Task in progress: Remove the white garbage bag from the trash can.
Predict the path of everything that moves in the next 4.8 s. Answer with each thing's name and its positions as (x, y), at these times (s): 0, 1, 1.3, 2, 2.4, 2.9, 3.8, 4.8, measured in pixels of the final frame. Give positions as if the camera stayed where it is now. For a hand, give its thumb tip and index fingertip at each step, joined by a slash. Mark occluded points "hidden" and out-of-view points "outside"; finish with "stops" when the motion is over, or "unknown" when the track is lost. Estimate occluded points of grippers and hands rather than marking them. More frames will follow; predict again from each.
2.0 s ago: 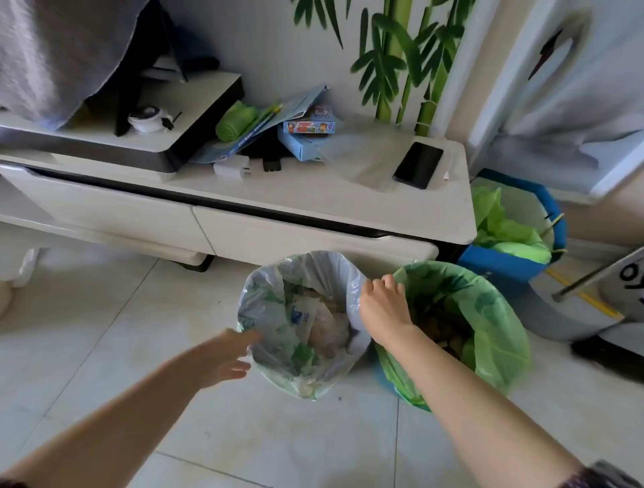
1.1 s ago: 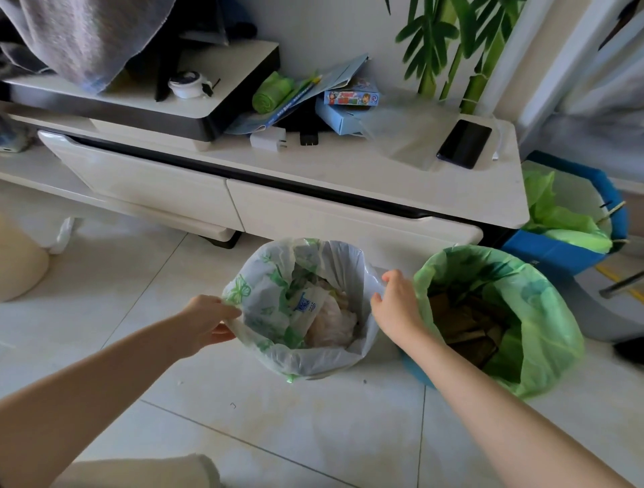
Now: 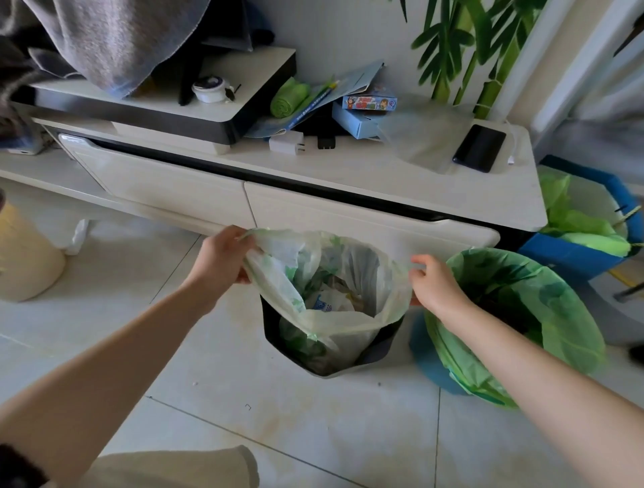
white garbage bag with green print: (327, 297) (323, 296) (325, 272) (335, 352) outside (328, 482) (323, 408) (358, 429)
left hand: (251, 240)/(258, 245) (244, 259)/(253, 268) (220, 210)/(236, 210) (120, 176)/(144, 230) (164, 376)/(163, 413) (224, 428)/(230, 439) (219, 355)/(232, 350) (370, 350)/(376, 337)
right hand: (414, 268)/(411, 258) (410, 265)/(400, 263) (443, 205)/(428, 204) outside/(639, 155) outside/(629, 429) (451, 466)/(449, 474) (450, 365)/(447, 356) (562, 394)/(554, 398)

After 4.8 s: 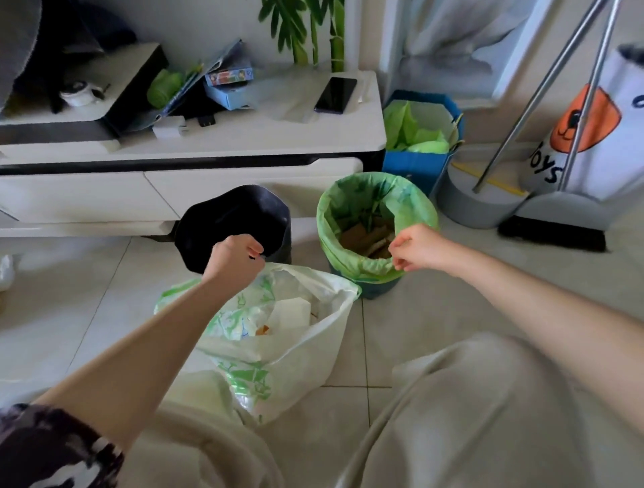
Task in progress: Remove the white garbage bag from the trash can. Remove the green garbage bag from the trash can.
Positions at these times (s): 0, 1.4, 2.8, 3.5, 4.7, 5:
green garbage bag with teal drawstring: (374, 225) (377, 211) (378, 199) (406, 121) (424, 316) (402, 342)
left hand: (256, 260)/(261, 251) (318, 205)/(312, 202) (300, 162)/(296, 157) outside/(247, 1) (342, 243)/(338, 246) (302, 280)/(300, 276)
right hand: (393, 250)/(390, 255) (435, 197)/(434, 198) (473, 163)/(462, 154) (620, 18)/outside (533, 269)/(516, 277) (537, 329)/(520, 332)

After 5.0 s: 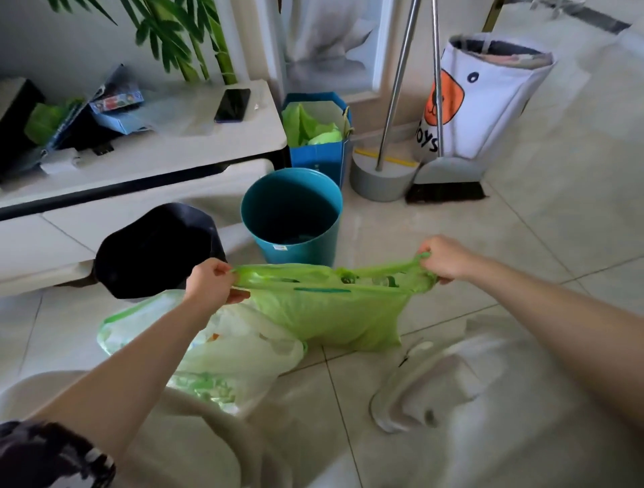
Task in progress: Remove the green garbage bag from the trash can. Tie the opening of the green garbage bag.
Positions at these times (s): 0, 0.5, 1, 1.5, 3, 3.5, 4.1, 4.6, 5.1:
green garbage bag with teal drawstring: (332, 304) (334, 305) (341, 302) (325, 296) (327, 318) (334, 318) (342, 329) (317, 340) (318, 332)
left hand: (233, 277)/(230, 273) (270, 292)/(262, 300) (328, 323)/(315, 335) (307, 309)/(311, 310) (295, 225)/(315, 208) (338, 265)/(313, 229) (326, 255)/(324, 273) (316, 276)/(299, 295) (319, 281)/(310, 257)
right hand: (427, 262)/(418, 268) (387, 274)/(389, 269) (338, 256)/(354, 246) (329, 239)/(322, 237) (321, 219)/(316, 226) (315, 208)/(311, 217) (318, 160)/(313, 166) (325, 187)/(318, 193) (313, 186)/(306, 190)

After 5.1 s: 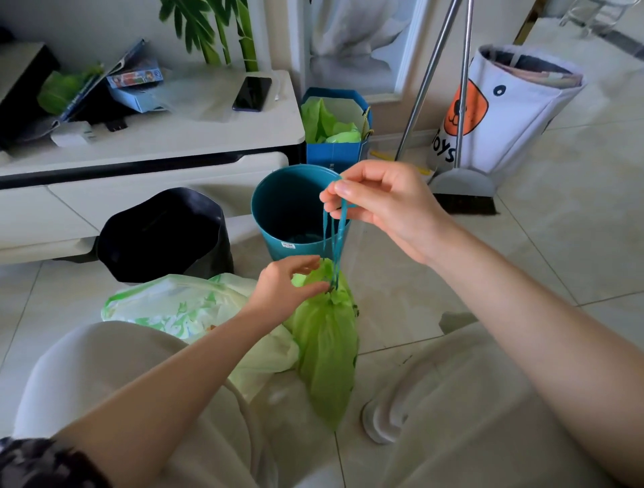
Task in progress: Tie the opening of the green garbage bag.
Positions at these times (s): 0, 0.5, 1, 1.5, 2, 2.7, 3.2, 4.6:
left hand: (328, 285)/(321, 259) (323, 273)/(317, 272) (310, 270)/(314, 267) (327, 279)/(336, 282) (337, 288)/(333, 307) (318, 273)/(322, 278) (314, 300)/(315, 297) (311, 282)/(301, 280)
right hand: (338, 190)/(331, 194) (351, 170)/(344, 181) (402, 180)/(396, 185) (346, 179)/(340, 191) (339, 199)/(338, 188) (337, 275)/(343, 306) (316, 297)/(310, 283) (314, 290)/(309, 284)

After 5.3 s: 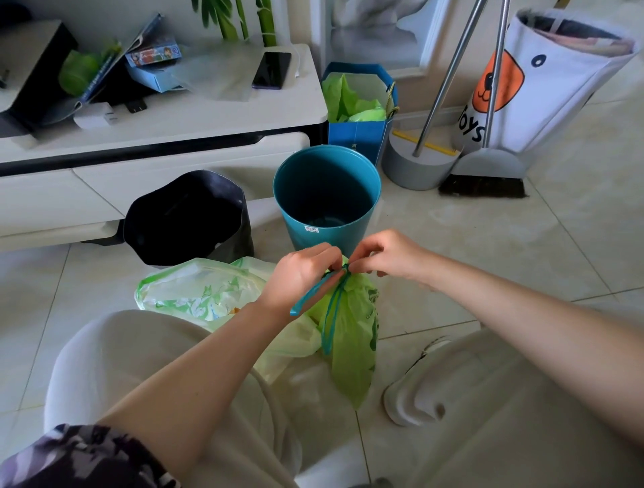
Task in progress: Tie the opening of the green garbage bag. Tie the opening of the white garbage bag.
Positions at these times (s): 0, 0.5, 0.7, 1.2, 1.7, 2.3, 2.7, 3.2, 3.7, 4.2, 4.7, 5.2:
white garbage bag with green print: (221, 302) (221, 302) (221, 302) (221, 302) (221, 302) (221, 302) (221, 302) (205, 318) (199, 310) (198, 316) (181, 329) (167, 341)
green garbage bag with teal drawstring: (348, 334) (349, 335) (347, 335) (347, 330) (350, 334) (342, 328) (331, 329) stops
left hand: (341, 269)/(333, 269) (344, 272)/(337, 274) (341, 272)/(335, 272) (335, 271)/(328, 271) (333, 293)/(329, 292) (221, 314)/(221, 311) (161, 318)/(155, 343) (133, 290)/(138, 286) (133, 278)/(135, 286) (113, 282)/(119, 288) (99, 272)/(113, 275) (77, 225)/(85, 231)
right hand: (349, 269)/(349, 266) (369, 260)/(371, 249) (356, 256)/(361, 250) (364, 234)/(379, 242) (396, 231)/(397, 244) (338, 232)/(332, 229) (284, 275)/(289, 281) (282, 307)/(282, 309) (251, 242)/(257, 250) (280, 294)/(293, 290) (262, 235)/(264, 245) (228, 152)/(228, 161)

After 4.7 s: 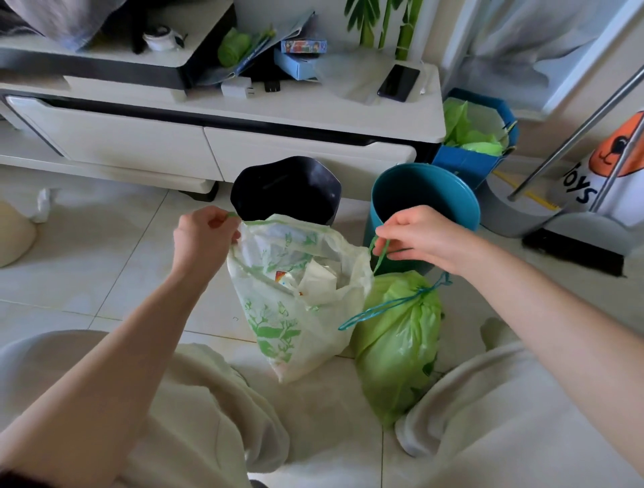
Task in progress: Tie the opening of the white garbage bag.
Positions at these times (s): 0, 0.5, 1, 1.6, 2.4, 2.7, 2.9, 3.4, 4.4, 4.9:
white garbage bag with green print: (300, 294) (322, 306) (344, 318) (351, 314) (358, 333) (368, 337) (365, 339) (347, 337) (358, 336) (343, 330)
left hand: (231, 222)/(239, 228) (249, 178)/(253, 185) (304, 191)/(307, 197) (350, 246)/(337, 207) (354, 277)/(328, 294) (354, 272)/(361, 248) (345, 268)/(349, 271) (336, 274)/(346, 266) (342, 278)/(347, 283) (347, 266)/(349, 281)
right hand: (378, 233)/(377, 242) (404, 150)/(405, 158) (359, 194)/(357, 200) (354, 202)/(351, 198) (356, 182)/(356, 177) (356, 181)/(354, 177) (354, 180)/(354, 174) (377, 162)/(377, 157) (394, 165)/(396, 166) (348, 243)/(356, 236)

